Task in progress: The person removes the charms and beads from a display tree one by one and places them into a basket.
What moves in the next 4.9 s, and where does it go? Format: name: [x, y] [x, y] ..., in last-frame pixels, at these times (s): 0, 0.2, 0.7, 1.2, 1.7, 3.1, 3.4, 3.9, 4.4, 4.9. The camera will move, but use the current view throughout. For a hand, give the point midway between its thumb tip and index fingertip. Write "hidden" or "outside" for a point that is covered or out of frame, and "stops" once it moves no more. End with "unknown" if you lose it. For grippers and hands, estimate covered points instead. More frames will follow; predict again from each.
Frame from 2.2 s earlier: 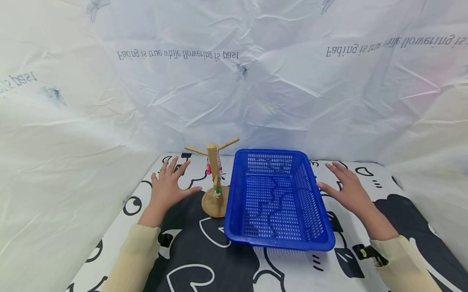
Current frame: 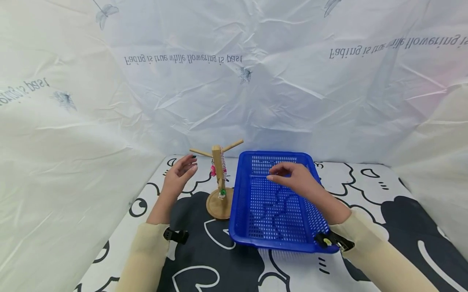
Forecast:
left hand: [194, 161] [194, 160] [196, 156] [197, 153] [198, 152] stops
right hand: [271, 176] [265, 176] [245, 175] [234, 175] [230, 175] [225, 180] stops

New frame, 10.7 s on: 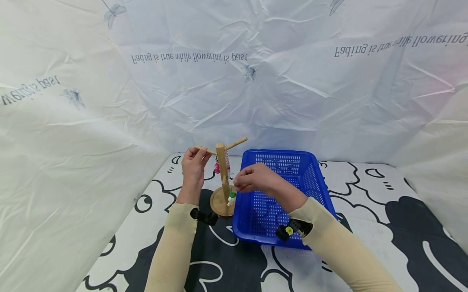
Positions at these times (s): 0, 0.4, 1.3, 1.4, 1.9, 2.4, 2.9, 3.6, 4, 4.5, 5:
green and white keychain charm: [232, 195] [238, 191] [247, 193] [247, 193] [252, 194] [253, 195] [253, 198] [256, 203] [257, 203] [260, 201] [261, 200]
right hand: [235, 183] [241, 180] [251, 182] [252, 182] [257, 184] [259, 184] [258, 188] [260, 193] [262, 193] [265, 191] [268, 189]

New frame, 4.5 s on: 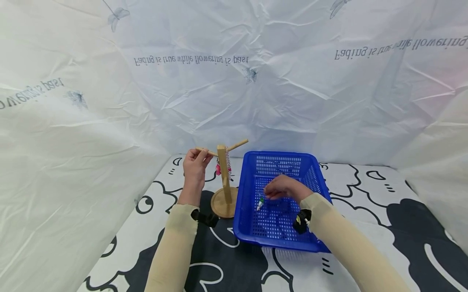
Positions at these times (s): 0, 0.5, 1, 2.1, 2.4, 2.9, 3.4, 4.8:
right hand: [266, 193] [268, 191] [272, 191] [278, 191] [279, 192] [279, 194] stops

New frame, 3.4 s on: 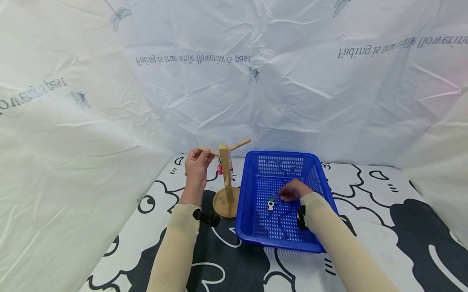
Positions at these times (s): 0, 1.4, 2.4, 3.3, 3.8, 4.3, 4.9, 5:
right hand: [282, 195] [280, 196] [281, 193] [278, 177] [275, 163] [267, 156] [259, 148] [258, 147]

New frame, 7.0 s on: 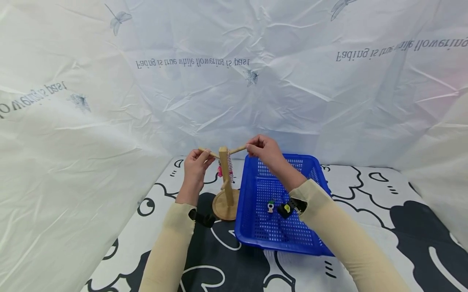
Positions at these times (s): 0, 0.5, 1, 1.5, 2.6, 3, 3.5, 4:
left hand: [208, 151] [213, 148] [219, 145] [225, 143] [201, 155] [205, 165] [211, 175] [212, 174]
right hand: [247, 145] [245, 156] [232, 167] [222, 170] stops

